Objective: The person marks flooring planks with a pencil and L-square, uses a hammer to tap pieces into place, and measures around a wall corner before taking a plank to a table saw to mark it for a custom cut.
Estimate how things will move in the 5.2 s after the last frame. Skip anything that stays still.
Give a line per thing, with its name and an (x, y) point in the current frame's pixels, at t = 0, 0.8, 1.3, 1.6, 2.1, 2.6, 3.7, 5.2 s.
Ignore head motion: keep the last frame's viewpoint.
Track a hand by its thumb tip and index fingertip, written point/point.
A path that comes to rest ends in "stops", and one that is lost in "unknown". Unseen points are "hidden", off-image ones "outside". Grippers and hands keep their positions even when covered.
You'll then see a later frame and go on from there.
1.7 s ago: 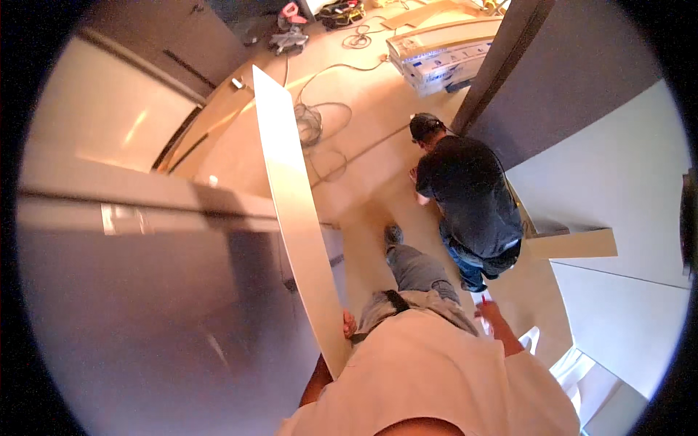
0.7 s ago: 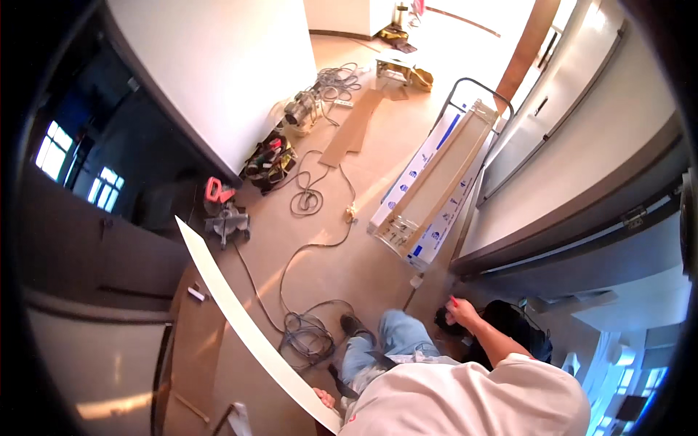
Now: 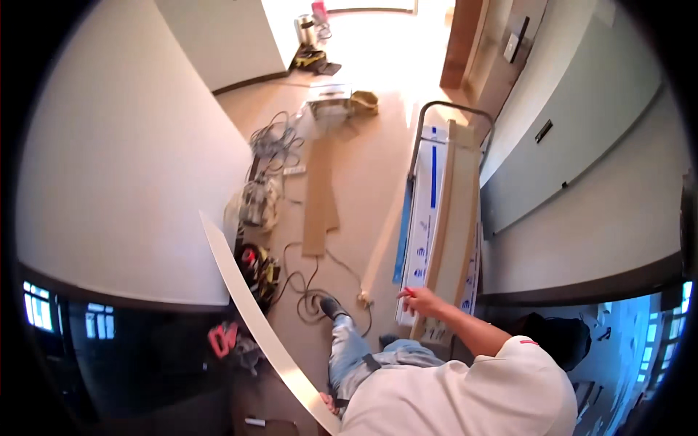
long wood-look flooring plank: (257, 330) (303, 161) (355, 76) (361, 65) (362, 46) (347, 59) (325, 86) (320, 94)
red pencil: (405, 294) (390, 176) (352, 84) (370, 65) hidden hidden hidden hidden
left hand: (312, 391)/(330, 396) (290, 205)/(291, 211) (330, 103)/(339, 113) (338, 77)/(341, 87) (308, 75)/(306, 81) (334, 96)/(333, 100) (307, 113)/(299, 118) (313, 119)/(307, 129)
right hand: (411, 299)/(402, 298) (386, 173)/(384, 179) (339, 78)/(342, 88) (359, 66)/(357, 70) (373, 36)/(371, 37) (364, 46)/(362, 47) (341, 73)/(340, 73) (340, 77)/(336, 80)

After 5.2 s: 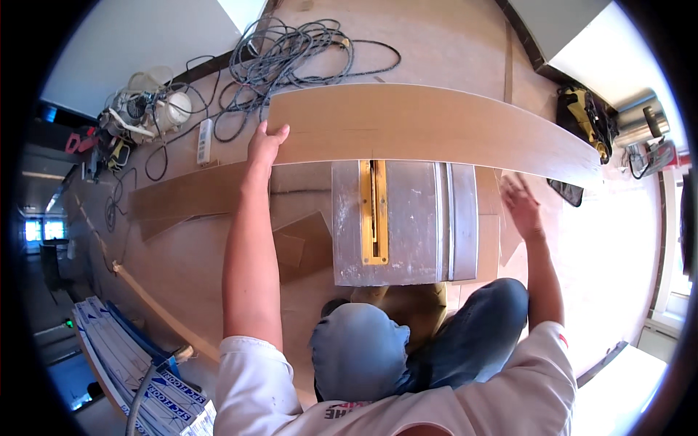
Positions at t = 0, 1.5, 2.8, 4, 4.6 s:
long wood-look flooring plank: (442, 125) (453, 138) (460, 153) (345, 218) (362, 129)
red pencil: hidden (547, 187) (551, 193) (439, 124) (408, 248)
left hand: (290, 126)/(268, 121) (287, 134)/(272, 126) (284, 148)/(267, 142) (227, 337)/(219, 337) (322, 177)/(301, 169)
right hand: (522, 188)/(513, 175) (535, 174)/(536, 172) (538, 181)/(539, 176) (430, 128)/(426, 137) (400, 252)/(413, 257)

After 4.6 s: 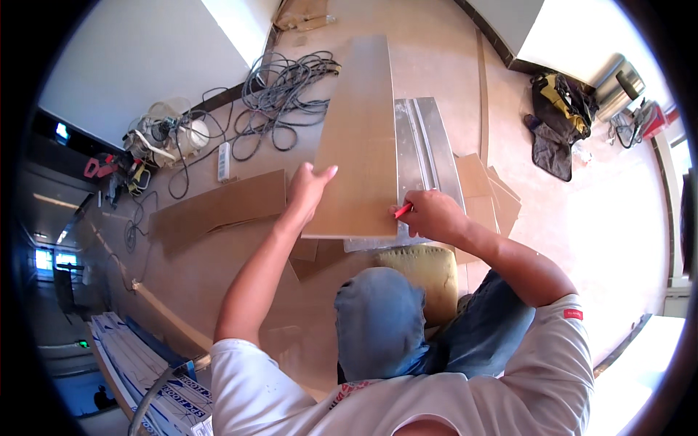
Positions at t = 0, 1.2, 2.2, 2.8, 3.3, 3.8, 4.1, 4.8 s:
long wood-look flooring plank: (358, 125) (353, 86) (351, 88) (353, 93) (355, 99) (354, 106) (354, 110) (354, 118)
red pencil: (405, 209) (407, 138) (404, 143) (406, 150) (406, 160) (406, 173) (406, 182) (409, 196)
left hand: (331, 170)/(314, 168) (346, 121)/(326, 138) (344, 129)/(326, 141) (345, 136)/(326, 146) (345, 144)/(323, 155) (346, 156)/(322, 166) (345, 163)/(322, 170) (346, 178)/(313, 167)
right hand: (398, 213)/(410, 218) (401, 144)/(398, 147) (397, 145)/(398, 150) (396, 153)/(399, 159) (396, 164)/(399, 170) (395, 178)/(401, 183) (396, 186)/(402, 191) (395, 204)/(402, 206)

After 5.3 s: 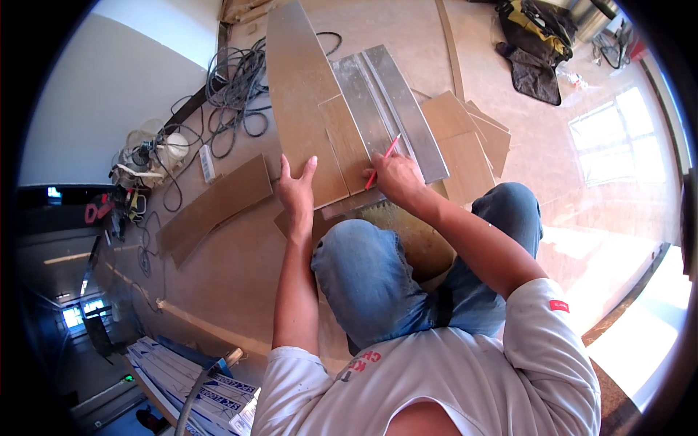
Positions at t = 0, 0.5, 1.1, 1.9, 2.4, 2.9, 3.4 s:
long wood-look flooring plank: (304, 93) (307, 102) (310, 107) (307, 107) (296, 110) (300, 79) (218, 27)
red pencil: (383, 161) (387, 175) (390, 184) (408, 184) (437, 48) (366, 51) hidden
small rectangular plank offcut: hidden (351, 156) (355, 164) (368, 168) hidden hidden hidden
left hand: (315, 158)/(283, 156) (318, 170)/(286, 167) (324, 180)/(290, 176) (320, 181)/(287, 176) (300, 184)/(271, 178) (287, 183)/(274, 172) (120, 348)/(177, 261)
right hand: (371, 170)/(380, 171) (371, 185)/(386, 184) (376, 195)/(390, 195) (393, 193)/(406, 194) (431, 69)/(437, 65) (358, 53)/(369, 60) (507, 147)/(501, 160)

